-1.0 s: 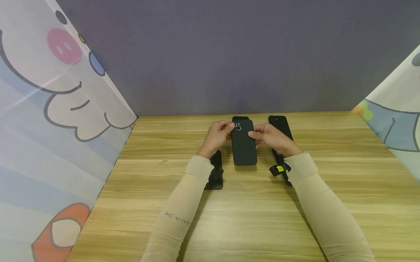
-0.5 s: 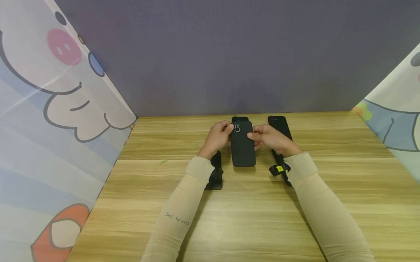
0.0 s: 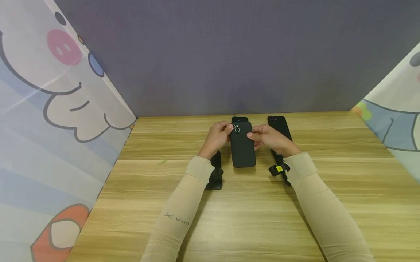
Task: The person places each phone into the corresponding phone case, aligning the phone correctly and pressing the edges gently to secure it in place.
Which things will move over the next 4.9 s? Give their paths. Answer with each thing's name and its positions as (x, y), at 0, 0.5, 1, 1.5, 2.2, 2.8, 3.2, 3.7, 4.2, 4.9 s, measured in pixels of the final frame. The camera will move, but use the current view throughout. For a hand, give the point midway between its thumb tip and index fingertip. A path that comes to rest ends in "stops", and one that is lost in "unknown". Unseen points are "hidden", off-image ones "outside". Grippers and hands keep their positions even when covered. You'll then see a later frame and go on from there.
phone in black case with silver camera rings: (243, 144) (243, 144) (244, 144) (244, 144) (244, 144) (245, 140) (248, 136) (247, 135) (245, 133) (244, 132)
left hand: (234, 128) (234, 127) (235, 127) (234, 127) (235, 127) (237, 127) (240, 133) (240, 134) (238, 131) (237, 131)
right hand: (247, 137) (248, 136) (248, 136) (248, 135) (248, 135) (251, 132) (254, 128) (253, 128) (252, 130) (252, 134)

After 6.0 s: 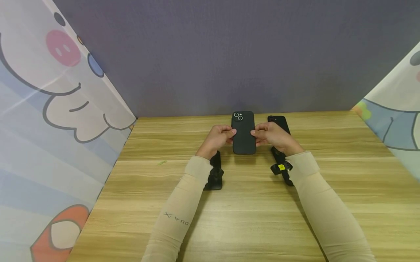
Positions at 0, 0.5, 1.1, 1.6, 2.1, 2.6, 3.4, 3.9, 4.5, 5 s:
phone in black case with silver camera rings: (244, 132) (244, 131) (252, 128) (259, 126) (260, 129) (259, 129) stops
left hand: (237, 132) (238, 131) (234, 128) (233, 128) (233, 128) (232, 133) (233, 139) (234, 141) (230, 140) (216, 155)
right hand: (252, 134) (253, 132) (261, 128) (269, 124) (269, 126) (267, 126) (269, 133) (268, 131) (283, 145) (290, 155)

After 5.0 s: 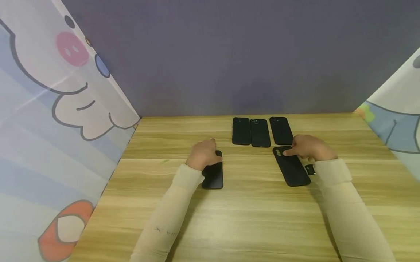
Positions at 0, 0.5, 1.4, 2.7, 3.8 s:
bare dark smartphone: (213, 171) (215, 172) (214, 170) (216, 157) (233, 127)
black phone case with vertical camera cutout: (291, 166) (291, 166) (291, 164) (289, 157) (266, 121)
left hand: (218, 154) (218, 161) (217, 155) (217, 150) (228, 126)
right hand: (291, 156) (290, 161) (290, 158) (292, 147) (278, 111)

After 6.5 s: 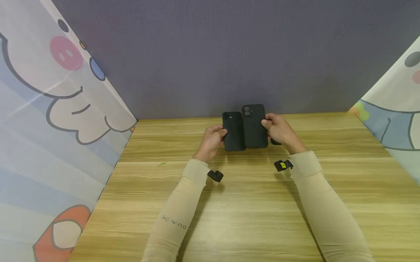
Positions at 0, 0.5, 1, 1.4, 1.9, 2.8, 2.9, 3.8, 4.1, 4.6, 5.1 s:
black phone case with vertical camera cutout: (255, 126) (253, 128) (251, 128) (251, 129) (249, 130) (247, 131) stops
right hand: (264, 118) (260, 119) (259, 120) (257, 121) (257, 126) (258, 128) (257, 128) (253, 129) (255, 130) (253, 128) (253, 127)

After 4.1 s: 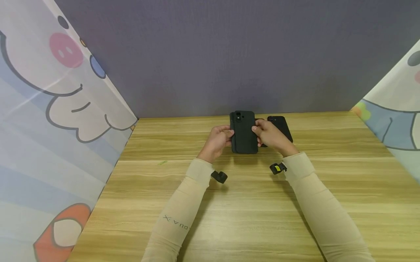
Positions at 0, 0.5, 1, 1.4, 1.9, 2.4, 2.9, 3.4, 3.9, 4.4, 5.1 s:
left hand: (236, 129) (236, 129) (237, 128) (237, 129) (238, 127) (245, 131) (241, 134) stops
right hand: (256, 130) (254, 127) (255, 126) (254, 126) (254, 126) (256, 128) (256, 128) (255, 128) (254, 127) (253, 128) (251, 142)

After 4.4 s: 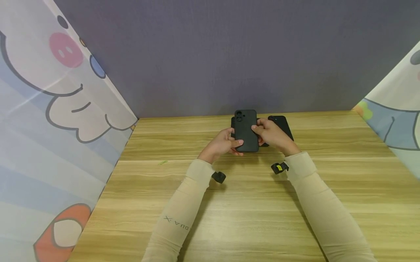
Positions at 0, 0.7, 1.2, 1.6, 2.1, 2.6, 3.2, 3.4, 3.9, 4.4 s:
black phone case with vertical camera cutout: (246, 130) (243, 128) (243, 128) (250, 134) (252, 136) stops
left hand: (241, 134) (241, 136) (240, 134) (246, 140) (246, 139) (245, 138) (248, 143) stops
right hand: (253, 127) (252, 141) (251, 139) (257, 122) (261, 117) (262, 117) (264, 118) (266, 117) (267, 117) (263, 117)

